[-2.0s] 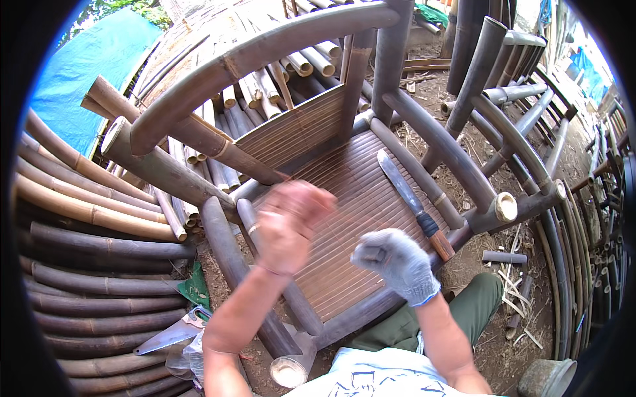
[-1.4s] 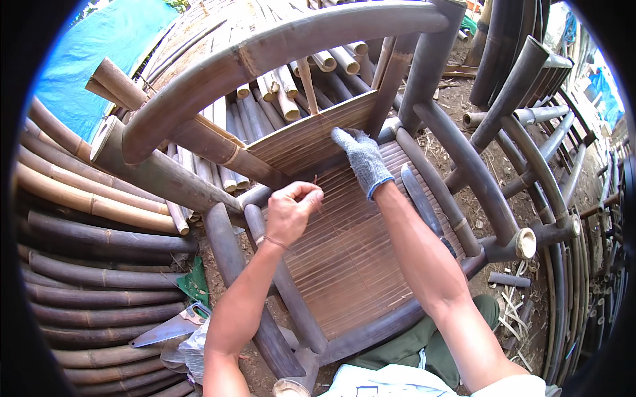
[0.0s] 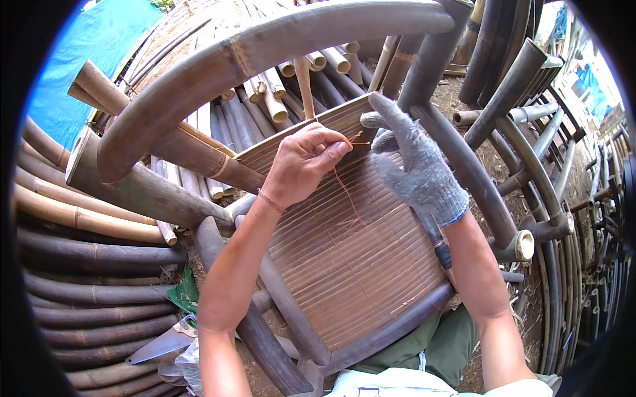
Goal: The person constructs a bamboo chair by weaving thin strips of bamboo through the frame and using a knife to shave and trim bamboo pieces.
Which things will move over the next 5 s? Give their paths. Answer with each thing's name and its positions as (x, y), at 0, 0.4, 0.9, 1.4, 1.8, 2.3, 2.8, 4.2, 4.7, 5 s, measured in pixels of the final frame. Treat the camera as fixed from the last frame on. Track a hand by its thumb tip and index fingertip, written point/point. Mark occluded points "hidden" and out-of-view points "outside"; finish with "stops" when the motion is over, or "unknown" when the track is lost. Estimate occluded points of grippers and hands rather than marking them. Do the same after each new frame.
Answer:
thin orange binding strip: (343, 179) (346, 172) (328, 125) (332, 133) (328, 123) (331, 118) (325, 119) (342, 171) (359, 178) (364, 185)
left hand: (346, 147)/(346, 146) (342, 143)/(345, 141) (321, 117)/(326, 116) (328, 132)/(329, 126) (325, 129)/(328, 122) (325, 125)/(326, 119) (323, 121)/(326, 120) (325, 152)/(336, 148) (351, 166)/(352, 161) (349, 169)/(349, 162)
right hand: (379, 156)/(373, 99) (356, 143)/(358, 138) (329, 135)/(334, 133) (340, 128)/(332, 110) (331, 133)/(332, 121) (336, 126)/(334, 126) (331, 133)/(332, 125) (353, 201)/(346, 212) (380, 201)/(377, 191) (383, 207)/(378, 225)

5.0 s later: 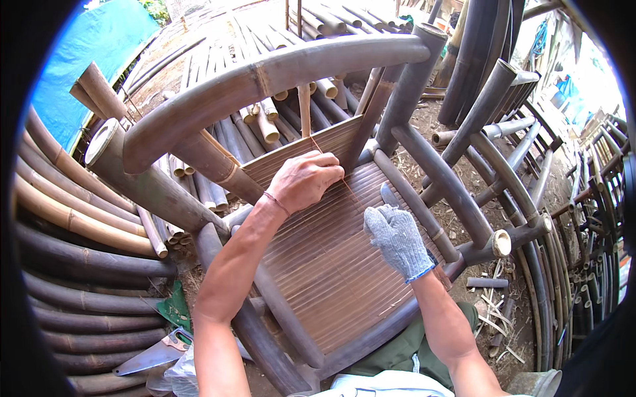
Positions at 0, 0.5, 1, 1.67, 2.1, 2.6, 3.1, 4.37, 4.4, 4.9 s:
large knife with wooden handle: (392, 198) (392, 198) (392, 198) (392, 198) (392, 198) (428, 245) (507, 307) (498, 350) (501, 344) (496, 327)
thin orange binding strip: (352, 194) (351, 196) (374, 147) (432, 203) (400, 248) hidden hidden hidden hidden hidden
split bamboo piece: (487, 283) (487, 283) (487, 283) (487, 283) (487, 283) (487, 283) (487, 283) (493, 291) (495, 293) (492, 322)
left hand: (339, 180)/(339, 175) (337, 181)/(339, 176) (305, 139)/(298, 146) (332, 181)/(319, 184) (384, 210)/(359, 207) (333, 243)/(321, 226) (369, 291)/(367, 268) (482, 308)/(473, 304) (481, 314)/(473, 310) (499, 317)/(498, 305)
right hand: (369, 212)/(365, 229) (373, 219)/(369, 237) (471, 168)/(456, 171) (594, 257)/(592, 266) (519, 117)/(517, 100) (430, 282)/(444, 266) (509, 324)/(512, 306) (491, 352)/(487, 348) (494, 345)/(490, 341) (484, 337)/(484, 329)

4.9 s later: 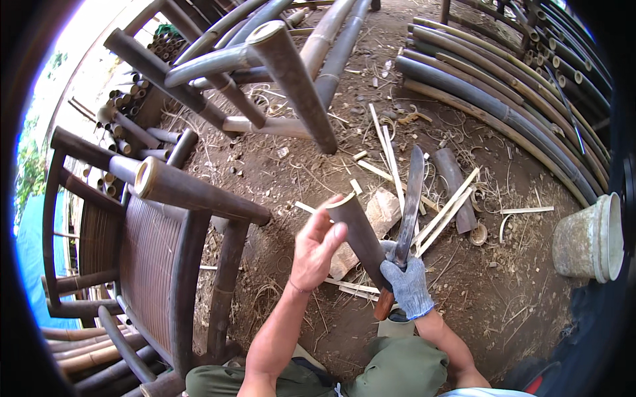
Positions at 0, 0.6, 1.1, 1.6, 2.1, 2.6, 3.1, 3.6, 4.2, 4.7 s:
large knife with wooden handle: (405, 228) (406, 200) (346, 218) (337, 210) (344, 200) (379, 225) (411, 188) (395, 190) (351, 230) (362, 225)
split bamboo piece: (360, 238) (330, 199) (332, 224) (339, 209) (339, 199) hidden hidden hidden (292, 254) (308, 247)
left hand: (345, 230)/(343, 206) (325, 209)/(323, 195) (339, 228)/(333, 219) (339, 226)/(335, 214) (322, 211)/(311, 199) (425, 158)/(409, 113) (438, 182)/(396, 175) (398, 164)/(385, 111) (267, 265)/(258, 271) (305, 303)/(308, 293)
right hand: (383, 260)/(383, 244) (396, 264)/(404, 226) (359, 269)/(360, 253) (355, 266)/(361, 248) (363, 253)/(365, 242) (365, 232)/(370, 230) (405, 204)/(414, 202) (389, 215)/(400, 218) (363, 247)/(370, 246) (373, 261)/(381, 244)

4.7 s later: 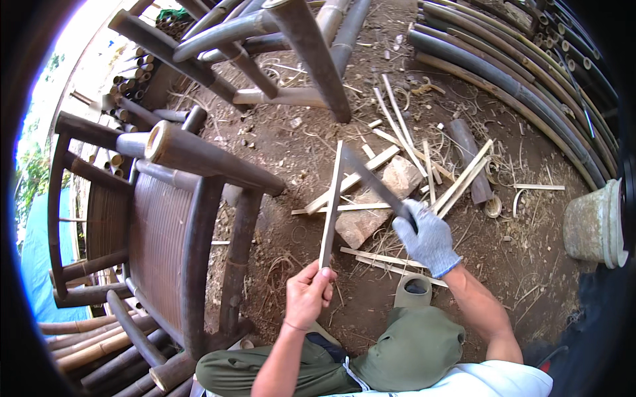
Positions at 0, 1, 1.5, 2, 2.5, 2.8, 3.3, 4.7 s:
large knife with wooden handle: (383, 191) (455, 184) (371, 220) (470, 156) (412, 195) (388, 170) (374, 206) (422, 197)
split bamboo piece: (331, 208) (350, 242) (374, 200) (368, 262) (372, 273) (372, 222) (368, 227) (401, 235)
left hand: (326, 269)/(329, 259) (342, 303)/(350, 290) (367, 266)/(374, 253) (354, 323)/(363, 308) (382, 254)/(368, 232) (361, 278)/(365, 267) (361, 294)/(360, 276) (381, 265)/(378, 243)
right hand: (396, 225)/(404, 209) (449, 178)/(451, 191) (393, 239)/(410, 235) (466, 160)/(455, 179) (396, 205)/(396, 218) (400, 208)/(410, 214) (397, 221)/(417, 216) (406, 224)/(399, 226)

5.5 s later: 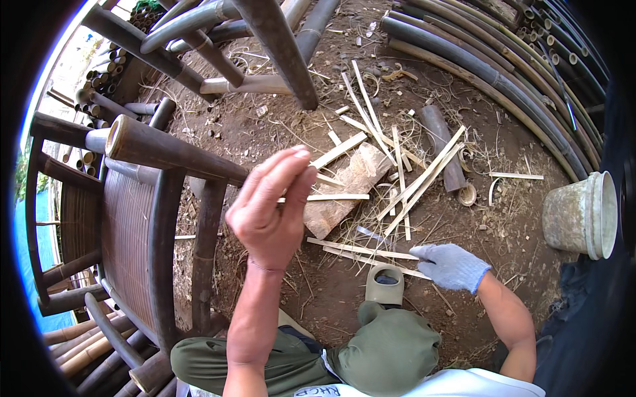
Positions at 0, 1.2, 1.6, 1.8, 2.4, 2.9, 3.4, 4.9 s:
large knife with wooden handle: (388, 243) (374, 199) (378, 200) (379, 199) (398, 206) (375, 176) (360, 203) (359, 201)
split bamboo piece: (323, 179) (368, 213) (371, 213) (371, 212) (375, 200) (377, 192) (380, 200) (333, 220)
left hand: (310, 170)/(304, 155) (370, 231)/(363, 211) (374, 232)/(367, 212) (374, 231)/(368, 212) (463, 129)/(441, 108) (357, 132)/(350, 162) (379, 215)/(375, 245) (307, 247)/(316, 272)
right hand: (423, 261)/(418, 248) (408, 283)/(403, 259) (411, 294)/(408, 271) (410, 289)/(407, 267) (405, 246)/(407, 229) (393, 223)/(398, 225) (383, 229)/(391, 234) (381, 216)/(387, 220)

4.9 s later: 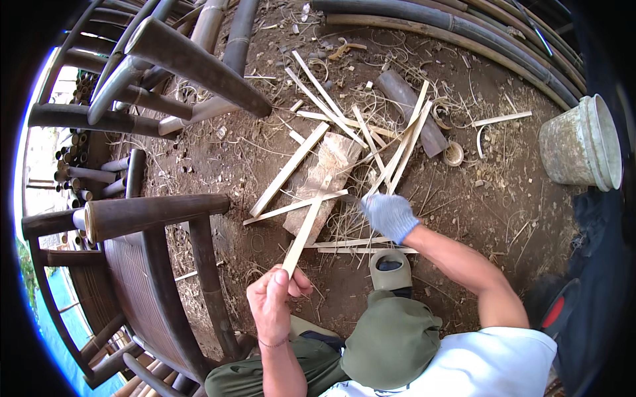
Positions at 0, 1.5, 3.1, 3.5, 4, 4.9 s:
large knife with wooden handle: (338, 197) (304, 235) (314, 247) (330, 217) (339, 213) (365, 152)
split bamboo piece: (301, 238) (311, 206) (321, 247) (237, 249) (214, 228) (347, 266)
left hand: (281, 274)/(300, 293) (316, 276)/(321, 256) (323, 309)/(334, 306) (286, 253)/(278, 246) (283, 227)/(283, 218) (325, 276)/(336, 280)
right hand: (364, 206)/(373, 207) (333, 254)/(355, 230) (339, 250)/(358, 222) (333, 239)/(344, 251) (327, 236)/(333, 248) (348, 180)/(356, 192)

